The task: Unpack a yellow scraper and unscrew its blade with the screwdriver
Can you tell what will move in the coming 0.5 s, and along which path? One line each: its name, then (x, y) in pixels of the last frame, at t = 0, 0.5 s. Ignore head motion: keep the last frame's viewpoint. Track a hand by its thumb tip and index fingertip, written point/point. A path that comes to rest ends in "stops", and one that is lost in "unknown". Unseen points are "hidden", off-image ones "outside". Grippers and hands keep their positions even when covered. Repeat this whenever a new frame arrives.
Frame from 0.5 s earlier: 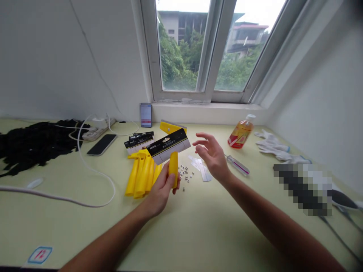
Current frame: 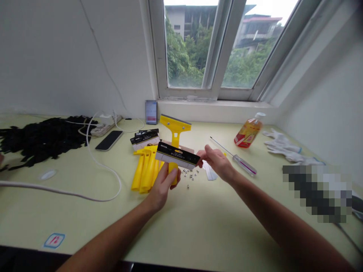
yellow scraper: (175, 144) (194, 153)
black and white packaging card: (178, 156) (191, 174)
left hand: (177, 169)/(179, 172) (185, 176)/(186, 167)
right hand: (204, 146)/(196, 164) (189, 169)/(186, 168)

